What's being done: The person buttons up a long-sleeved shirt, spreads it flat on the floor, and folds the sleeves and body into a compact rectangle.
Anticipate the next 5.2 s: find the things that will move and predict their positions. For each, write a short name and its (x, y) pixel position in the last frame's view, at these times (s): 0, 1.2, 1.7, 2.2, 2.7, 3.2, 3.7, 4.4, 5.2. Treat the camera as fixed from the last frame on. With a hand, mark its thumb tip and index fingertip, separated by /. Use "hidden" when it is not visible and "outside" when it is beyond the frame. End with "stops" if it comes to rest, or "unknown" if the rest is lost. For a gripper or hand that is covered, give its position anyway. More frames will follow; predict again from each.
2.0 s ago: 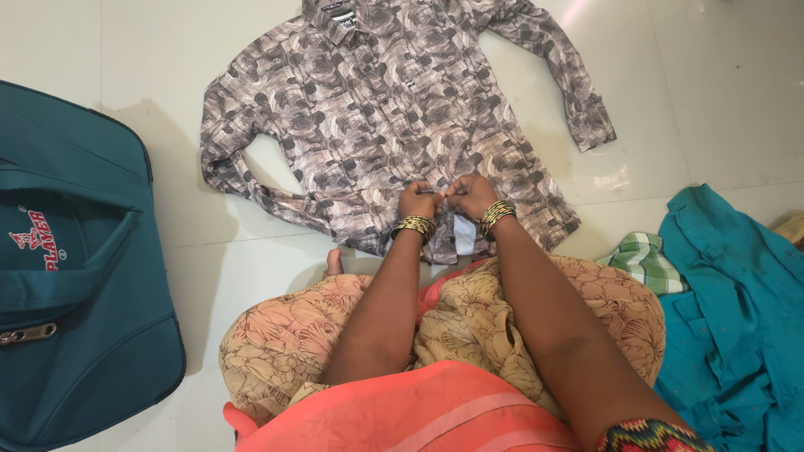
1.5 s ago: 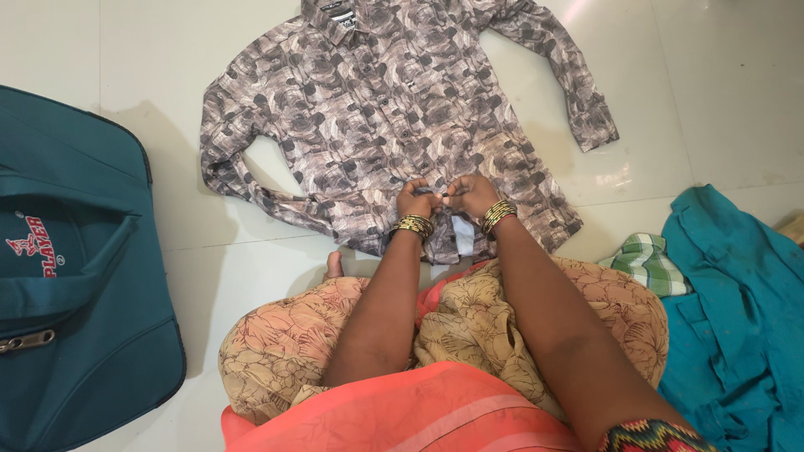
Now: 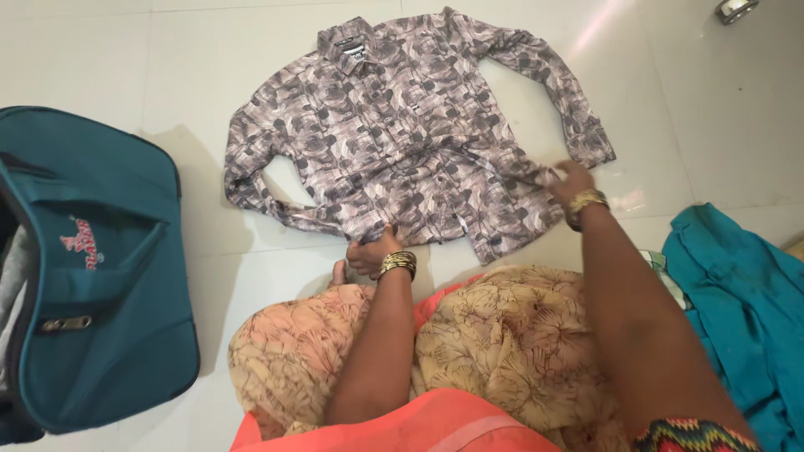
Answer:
left hand: (386, 228)/(356, 244) (394, 208)/(381, 210) (405, 208)/(396, 210) (405, 200)/(381, 200) (423, 191)/(417, 193) (431, 183)/(418, 202) (475, 247)/(463, 241) (474, 244)/(471, 236) (493, 234)/(493, 230)
right hand: (544, 186)/(555, 168) (563, 160)/(565, 149) (529, 207)/(545, 209) (528, 194)/(532, 196) (541, 162)/(534, 152) (564, 207)/(564, 187) (502, 222)/(497, 219) (486, 249)/(484, 239) (505, 236)/(504, 232)

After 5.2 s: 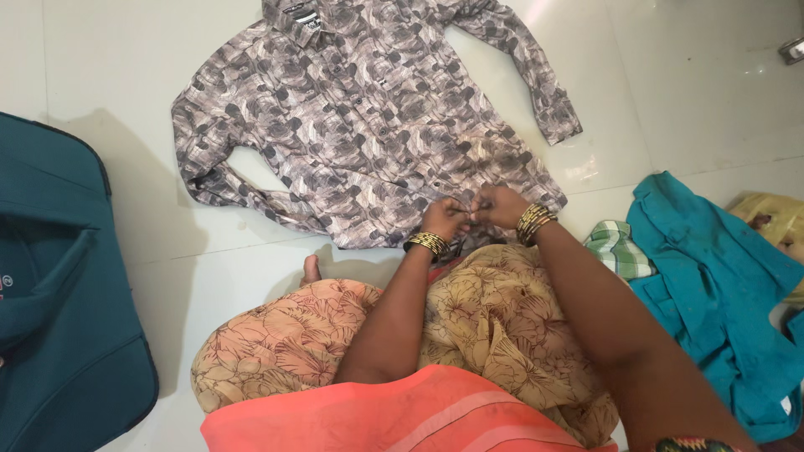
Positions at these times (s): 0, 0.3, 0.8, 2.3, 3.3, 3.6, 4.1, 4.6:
left hand: (465, 215)/(464, 211) (457, 210)/(460, 208) (455, 205)/(461, 202) (463, 208)/(461, 205) (461, 198)/(460, 204) (459, 199)/(455, 201) (456, 199)/(440, 190) (452, 202)/(436, 190)
right hand: (477, 217)/(476, 212) (468, 227)/(473, 205) (467, 210)/(468, 191) (475, 197)/(468, 184) (469, 203)/(465, 183) (468, 204)/(464, 181) (462, 206)/(458, 181) (461, 209)/(456, 181)

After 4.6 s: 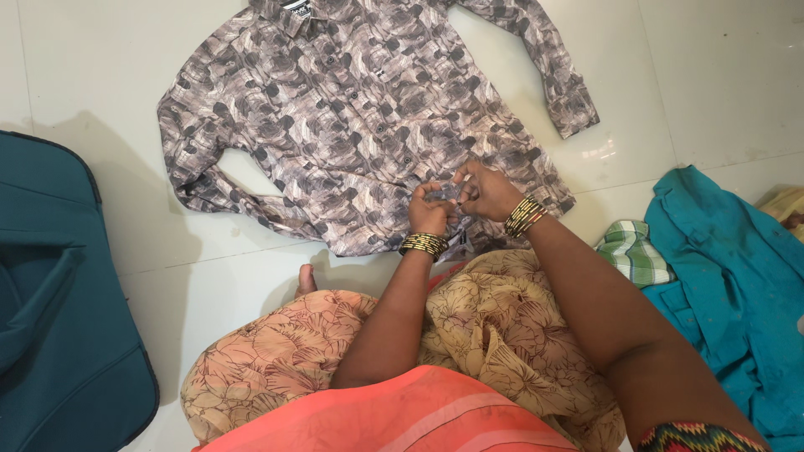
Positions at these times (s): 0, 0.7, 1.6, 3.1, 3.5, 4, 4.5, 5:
grey patterned long-sleeved shirt: (366, 118) (366, 117) (364, 117) (388, 151) (389, 172) (394, 174) (380, 173) (395, 170)
left hand: (455, 201)/(439, 188) (454, 202)/(435, 189) (458, 206)/(440, 189) (433, 233)/(408, 198) (415, 211)/(402, 184) (280, 135)/(262, 115) (280, 127)/(268, 116) (267, 105)/(262, 109)
right hand: (463, 210)/(459, 181) (464, 207)/(459, 181) (473, 203)/(462, 187) (501, 232)/(485, 222) (488, 210)/(470, 189) (482, 201)/(466, 196) (395, 81)/(387, 45) (460, 97)/(473, 73)

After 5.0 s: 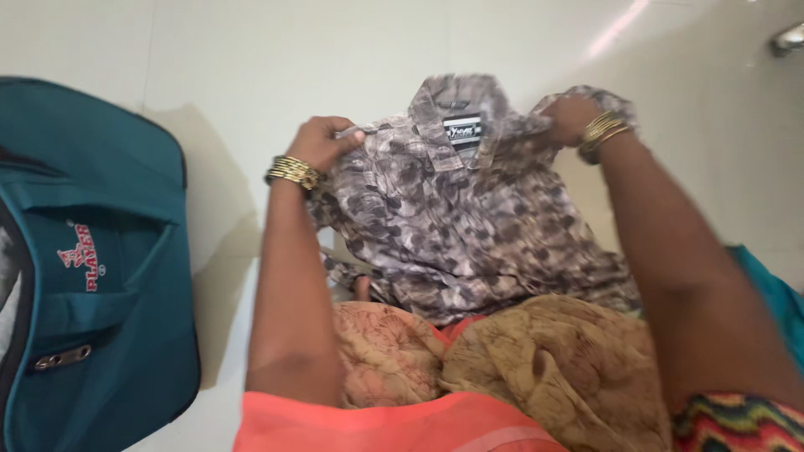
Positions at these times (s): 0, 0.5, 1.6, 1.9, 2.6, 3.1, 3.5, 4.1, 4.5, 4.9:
grey patterned long-sleeved shirt: (462, 207) (524, 127) (661, 85) (586, 156) (524, 173) (512, 172) (510, 180) (517, 166) (528, 180) (510, 172)
left hand: (364, 137)/(357, 140) outside outside outside/(392, 6) (412, 221)/(389, 162) (414, 254)/(408, 181) (420, 244)/(418, 211) (421, 276)/(425, 257) (425, 249)/(417, 248) (420, 231)/(401, 239)
right hand: (530, 147)/(544, 127) (802, 148)/outside (760, 316)/(740, 280) (453, 281)/(458, 259) (477, 233)/(479, 215) (598, 199)/(614, 177) (639, 297)/(648, 259) (658, 288)/(664, 276) outside (717, 197)/(696, 202)

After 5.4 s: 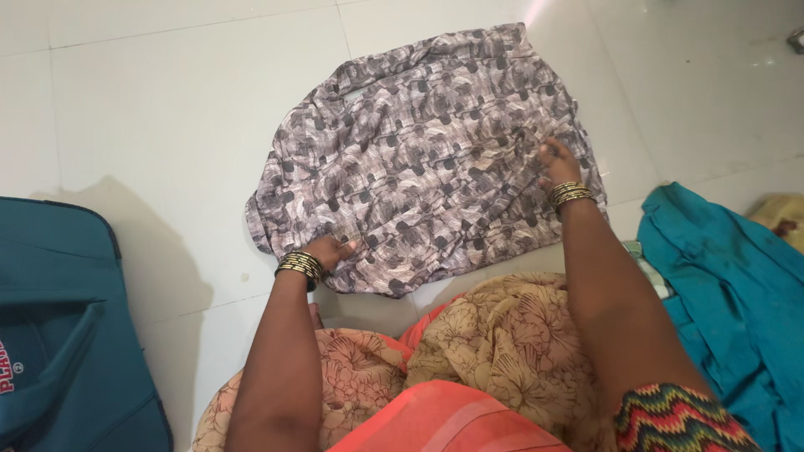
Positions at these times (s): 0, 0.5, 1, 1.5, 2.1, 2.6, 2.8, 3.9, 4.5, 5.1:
grey patterned long-sleeved shirt: (430, 163) (421, 161) (423, 164) (437, 174) (437, 193) (423, 183) (422, 184) (440, 188) (428, 188) (432, 192)
left hand: (356, 243)/(335, 264) (350, 247)/(334, 266) (378, 251)/(370, 232) (383, 308)/(394, 250) (369, 235)/(349, 200) (369, 232)/(347, 192) (371, 233)/(348, 192) (304, 175)/(325, 163) (297, 183)/(321, 180) (295, 186)/(319, 184)
right hand: (541, 151)/(549, 142) (570, 145)/(568, 150) (504, 180)/(528, 154) (511, 231)/(541, 171) (496, 116)/(502, 106) (441, 66)/(439, 51) (444, 1)/outside (572, 198)/(569, 195) (549, 137)/(518, 110) (555, 154)/(547, 145)

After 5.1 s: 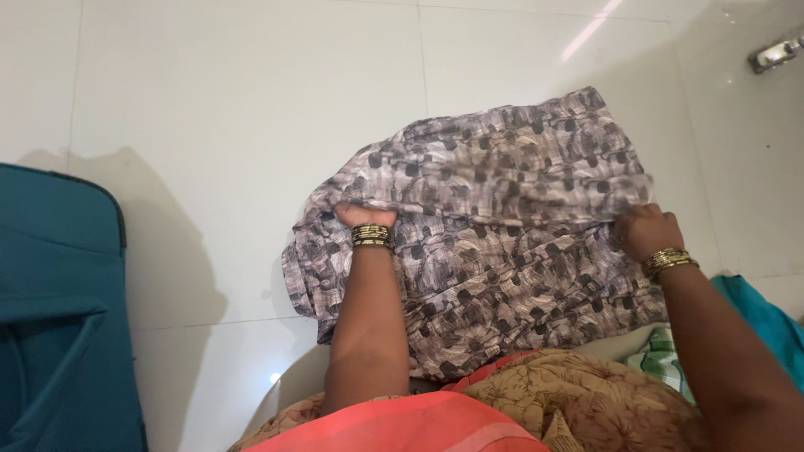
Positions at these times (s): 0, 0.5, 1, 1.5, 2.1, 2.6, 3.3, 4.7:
grey patterned long-sleeved shirt: (484, 236) (489, 234) (469, 225) (448, 217) (429, 205) (432, 211) (451, 207) (450, 211)
left hand: (337, 204)/(360, 203) (333, 204)/(356, 182) (305, 193)/(334, 163) (229, 222)/(247, 221) (269, 177)/(273, 174) (381, 263)/(365, 244) (419, 270)/(388, 220) (370, 333)/(376, 316)
right hand: (623, 221)/(616, 210) (395, 135)/(402, 124) (561, 195)/(581, 167) (602, 175)/(625, 171) (601, 166)/(608, 154) (580, 207)/(599, 199) (439, 247)/(437, 217) (616, 292)/(612, 285)

